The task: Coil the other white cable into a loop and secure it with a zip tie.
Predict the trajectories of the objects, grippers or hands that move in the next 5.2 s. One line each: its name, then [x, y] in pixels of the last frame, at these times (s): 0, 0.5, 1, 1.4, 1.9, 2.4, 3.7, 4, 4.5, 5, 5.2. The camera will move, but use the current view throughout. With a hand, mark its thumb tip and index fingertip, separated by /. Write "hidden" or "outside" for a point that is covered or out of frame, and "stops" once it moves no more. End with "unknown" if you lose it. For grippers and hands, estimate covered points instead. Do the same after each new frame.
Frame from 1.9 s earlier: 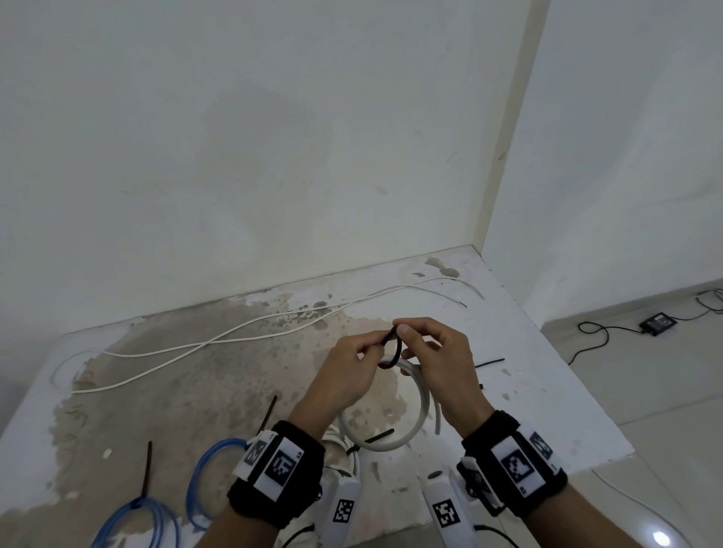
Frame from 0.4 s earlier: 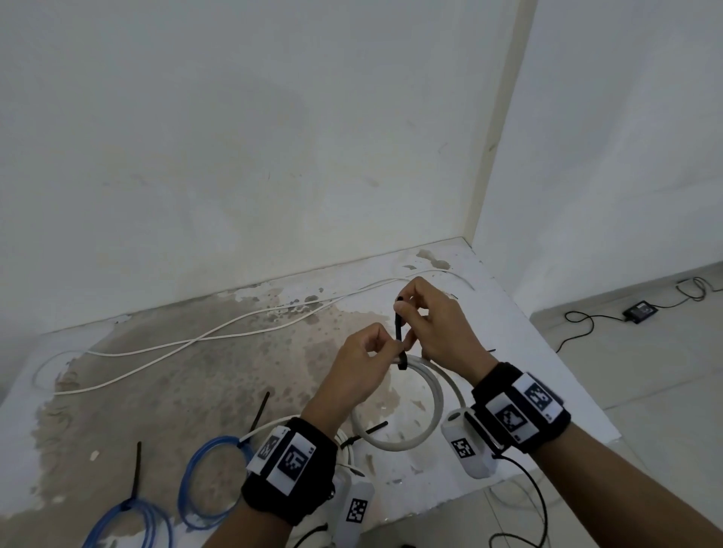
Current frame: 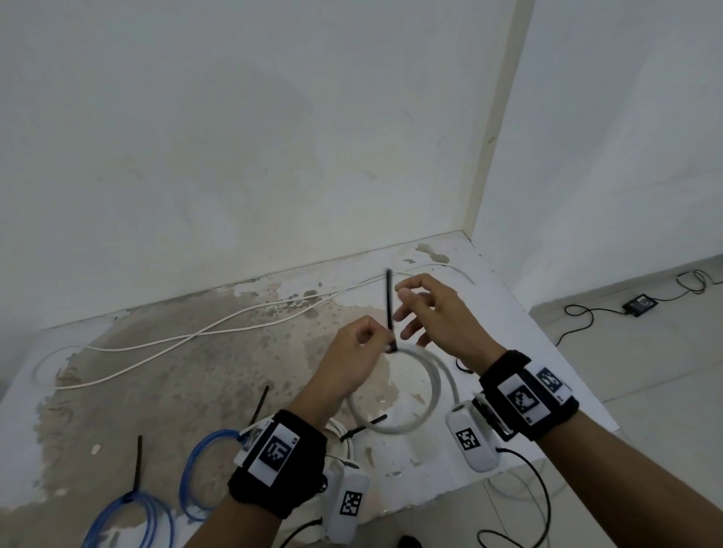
small grey-white cable coil: [394, 390] [410, 389] [409, 442] [408, 442] [413, 431] stops
black zip tie: [390, 312] [390, 330] [401, 383] [402, 383] [400, 389] stops
long white cable: [260, 315] [260, 315] [260, 315] [260, 315] [260, 315] [287, 297] [254, 310] [270, 329] [257, 327] [260, 287] [241, 274]
left hand: [389, 327]/[388, 344] [361, 367]/[364, 379] [349, 408]/[350, 424] [344, 381]/[349, 389] [418, 424]/[413, 392] [389, 420]/[396, 403] [205, 252]/[226, 245] [217, 276]/[245, 296] [206, 278]/[229, 268] [172, 258]/[196, 266] [152, 227]/[157, 240]
right hand: [405, 290]/[400, 298] [436, 361]/[430, 368] [434, 409]/[439, 416] [417, 411]/[427, 407] [442, 289]/[446, 287] [439, 263]/[437, 263] [285, 317]/[287, 323] [240, 261]/[232, 274] [256, 244]/[249, 272] [277, 240]/[257, 252] [245, 257]/[227, 264]

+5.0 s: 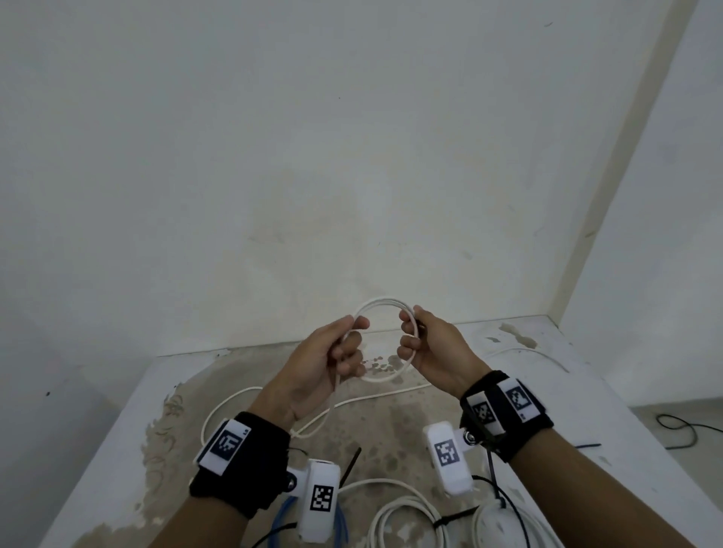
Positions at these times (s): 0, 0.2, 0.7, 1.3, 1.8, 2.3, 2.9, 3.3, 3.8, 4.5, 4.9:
long white cable: [380, 348] [362, 334] [320, 310] [298, 334] [328, 319] [283, 320] [305, 335] [323, 330] [279, 319] [328, 349] [311, 338]
left hand: [352, 317]/[369, 326] [340, 289]/[348, 301] [293, 261]/[298, 271] [243, 274]/[247, 283] [310, 274]/[325, 272] [232, 270]/[234, 266] [281, 296]/[285, 301] [306, 292]/[316, 295] [249, 269]/[244, 277] [317, 305]/[332, 313] [287, 294]/[290, 297]
right hand: [415, 309]/[400, 318] [389, 321]/[374, 325] [320, 360]/[302, 395] [415, 263]/[422, 274] [324, 323]/[318, 323] [406, 369]/[407, 388] [379, 242]/[371, 253] [321, 312]/[320, 317] [406, 414]/[408, 433] [335, 311]/[327, 316] [349, 399]/[338, 413]

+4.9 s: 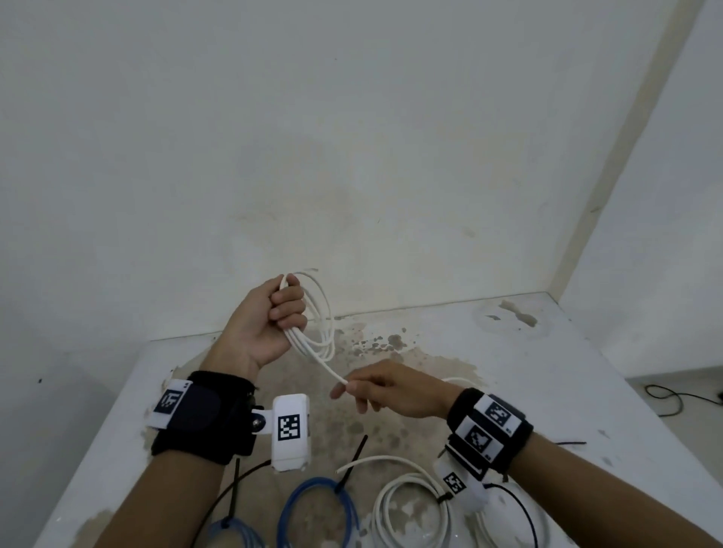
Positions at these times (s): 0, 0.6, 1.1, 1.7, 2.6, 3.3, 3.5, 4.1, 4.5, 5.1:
long white cable: [311, 320] [305, 334] [326, 329] [359, 340] [386, 357] [396, 375] [398, 381] [431, 403] [459, 431] [451, 415]
left hand: [286, 276]/[289, 280] [295, 290]/[302, 303] [308, 285]/[321, 291] [337, 298]/[328, 318] [356, 321]/[360, 336] [384, 307]/[408, 308] [385, 311]/[410, 313] [414, 340]/[430, 345] [467, 365]/[469, 399] [441, 358]/[444, 383]
right hand: [354, 383]/[343, 398] [418, 262]/[410, 276] [340, 348]/[336, 352] [414, 361]/[408, 370] [421, 322]/[407, 299] [422, 329]/[414, 317] [423, 330]/[428, 300] [458, 344]/[439, 343] [476, 359]/[469, 367] [535, 401]/[534, 410]

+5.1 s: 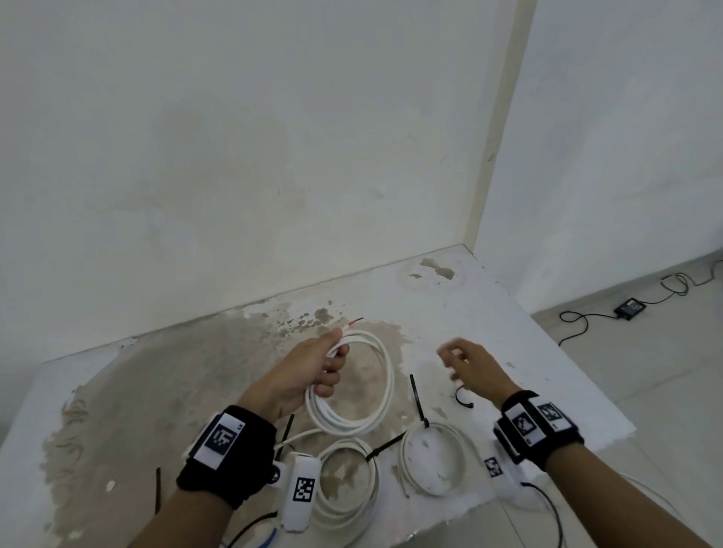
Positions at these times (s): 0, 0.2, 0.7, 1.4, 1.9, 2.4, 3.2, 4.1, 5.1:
long white cable: [350, 382] [346, 380] [339, 373] [318, 357] [328, 377] [325, 381] [325, 388] [328, 407] [329, 395]
black zip tie: [460, 394] [462, 390] [450, 368] [317, 365] [284, 316] [310, 317] [317, 331] [315, 356] [312, 336]
left hand: [338, 327]/[341, 353] [330, 327]/[336, 353] [311, 327]/[324, 348] [287, 312]/[309, 339] [303, 317]/[317, 329] [304, 318]/[328, 305] [306, 326]/[331, 312] [312, 336]/[332, 322] [323, 321]/[319, 338]
right hand: [439, 351]/[439, 359] [470, 400]/[475, 398] [459, 376]/[458, 377] [357, 349]/[342, 367] [330, 322]/[312, 330] [337, 315]/[325, 307] [339, 320]/[332, 312] [325, 331]/[325, 331] [327, 310]/[332, 317]

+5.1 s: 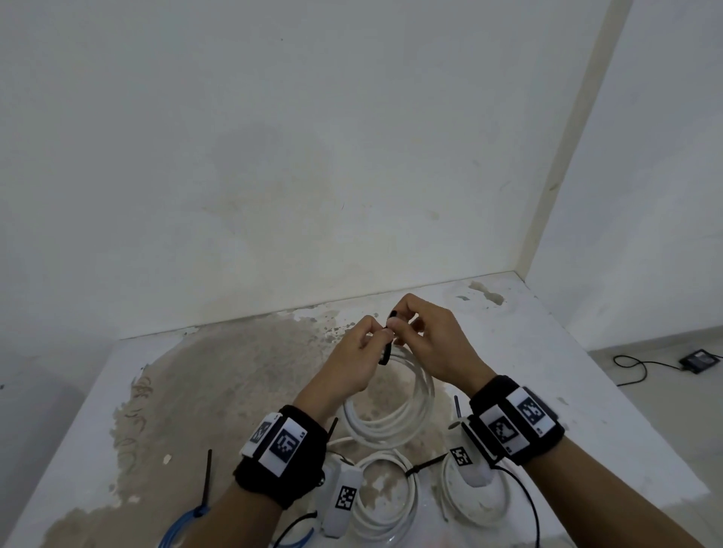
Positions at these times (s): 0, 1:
long white cable: [389, 399] [406, 406]
black zip tie: [389, 338] [406, 329]
left hand: [388, 328]/[383, 343] [403, 334]/[400, 352]
right hand: [392, 318]/[396, 325] [409, 315]/[410, 324]

